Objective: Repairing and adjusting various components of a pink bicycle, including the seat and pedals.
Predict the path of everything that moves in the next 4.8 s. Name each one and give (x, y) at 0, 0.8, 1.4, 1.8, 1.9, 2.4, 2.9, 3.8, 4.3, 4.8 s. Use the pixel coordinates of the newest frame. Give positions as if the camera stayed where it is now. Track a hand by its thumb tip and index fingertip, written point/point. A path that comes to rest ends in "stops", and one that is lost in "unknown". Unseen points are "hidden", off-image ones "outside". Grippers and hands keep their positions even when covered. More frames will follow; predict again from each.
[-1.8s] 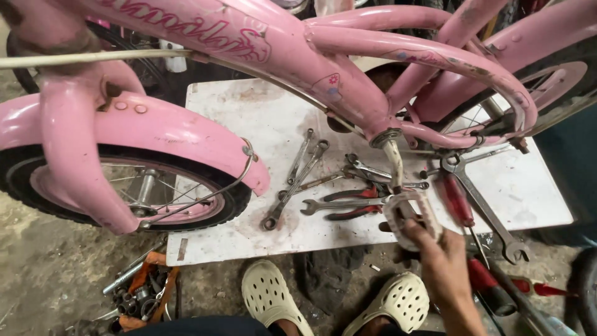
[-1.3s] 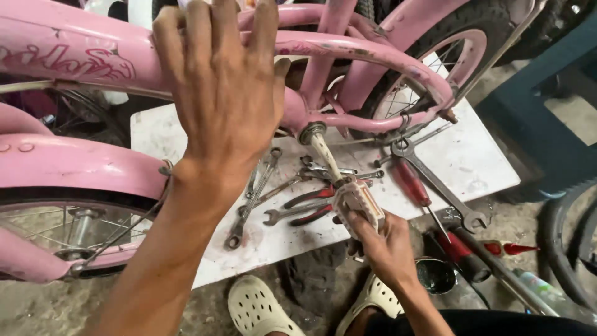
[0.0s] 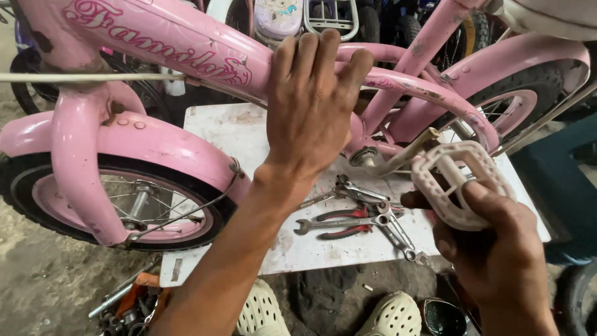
pink children's bicycle: (312, 107) (307, 96) (305, 77) (300, 76) (299, 76) (296, 79) (304, 83) (315, 91) stops
pale pink pedal on crank: (459, 182) (467, 168) (332, 220) (424, 211) (383, 220) (458, 190) (485, 182) (484, 185) (469, 201) (454, 206)
left hand: (339, 80)/(353, 61) (263, 59)/(257, 31) (265, 22)/outside (269, 22)/outside (272, 24)/outside (269, 29)/(260, 6) (276, 31)/(269, 8) (283, 47)/(274, 20) (288, 46)/(279, 19) (287, 42)/(281, 17)
right hand: (478, 186)/(443, 158) (471, 178)/(448, 169) (323, 234)/(316, 227) (429, 217)/(421, 212) (385, 235)/(383, 229) (465, 195)/(445, 172) (480, 191)/(461, 164) (474, 192)/(457, 165) (458, 208)/(439, 203) (464, 211)/(446, 184)

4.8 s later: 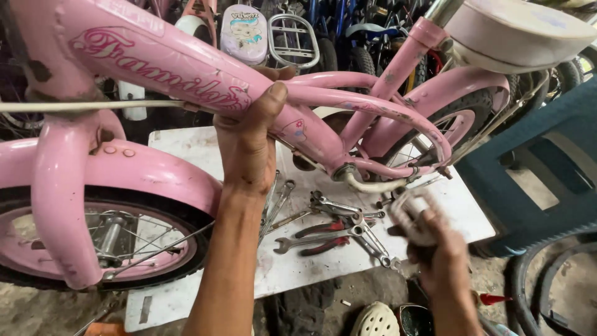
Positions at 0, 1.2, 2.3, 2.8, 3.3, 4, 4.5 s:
pink children's bicycle: (298, 126) (300, 128) (306, 128) (309, 127) (290, 132) (287, 128) (302, 132)
pale pink pedal on crank: (418, 215) (355, 251) (434, 193) (332, 254) (326, 267) (347, 254) (412, 225)
left hand: (276, 94)/(269, 75) (277, 100)/(267, 79) (278, 101)/(268, 80) (286, 100)/(275, 80) (269, 101)/(265, 85) (278, 94)/(279, 84) (286, 105)/(282, 91)
right hand: (426, 217)/(408, 197) (366, 253)/(351, 252) (472, 195)/(425, 175) (349, 266)/(325, 260) (339, 267)/(325, 275) (365, 253)/(352, 243) (435, 230)/(414, 221)

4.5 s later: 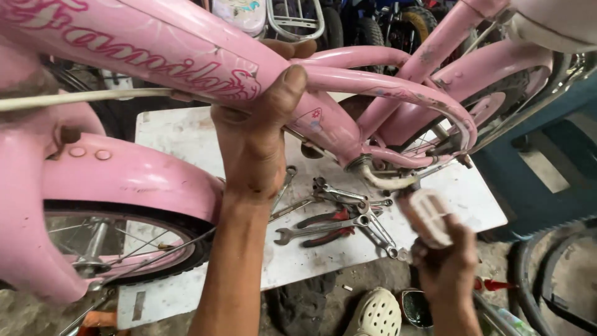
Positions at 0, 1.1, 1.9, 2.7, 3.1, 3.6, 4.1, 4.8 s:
pink children's bicycle: (315, 114) (341, 119) (341, 121) (310, 108) (315, 107) (315, 107) (319, 100) (319, 101)
pale pink pedal on crank: (429, 217) (386, 245) stops
left hand: (296, 79)/(290, 59) (308, 83)/(297, 60) (359, 170)/(329, 145) (456, 96)/(392, 59) (457, 92)/(394, 63) (460, 91)/(396, 62) (467, 90)/(403, 58) (464, 91)/(399, 63)
right hand: (456, 224)/(431, 212) (508, 118)/(506, 87) (471, 104)/(464, 85) (387, 246)/(385, 222) (372, 254)/(368, 226) (323, 266)/(311, 240) (414, 270)/(402, 253) (379, 242)/(375, 200)

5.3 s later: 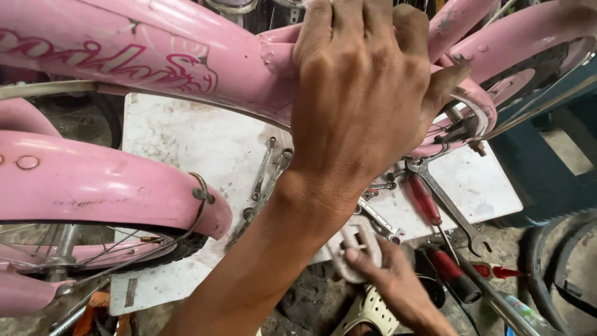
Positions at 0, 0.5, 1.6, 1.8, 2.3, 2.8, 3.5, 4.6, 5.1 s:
pink children's bicycle: (280, 84) (281, 81) (281, 82) (283, 81) (276, 83) (280, 80) (280, 72) (276, 90) (288, 98)
pale pink pedal on crank: (354, 248) (388, 247) (388, 247) (388, 247) (388, 247) (402, 245) (411, 233) (371, 241) (371, 241)
dark offset ring wrench: hidden hidden (443, 200) (446, 193) (465, 180) hidden hidden (593, 175) outside
left hand: (476, 59)/(385, 13) (457, 69)/(386, 15) (471, 73)/(397, 21) (470, 71)/(393, 21) (469, 74)/(384, 22) (477, 63)/(393, 14) (495, 59)/(411, 3) (497, 101)/(419, 19) (483, 106)/(416, 17)
right hand: (349, 249)/(351, 243) (390, 226)/(387, 211) (500, 200)/(479, 203) (509, 183)/(487, 186) (593, 161)/(540, 158) (376, 276)/(406, 243) (397, 253)/(418, 234) outside outside

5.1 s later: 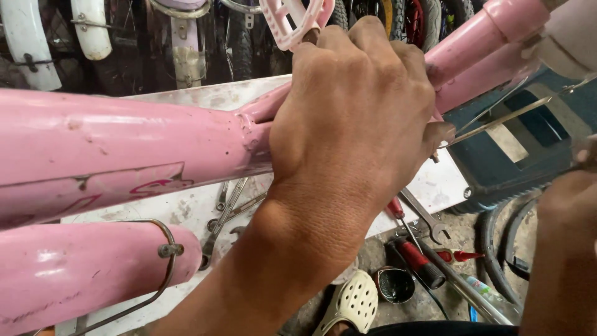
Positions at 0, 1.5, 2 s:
dark offset ring wrench: (536, 177) hidden (493, 144)
left hand: (436, 133)/(365, 57) (446, 115)/(369, 58) (440, 113)/(377, 77)

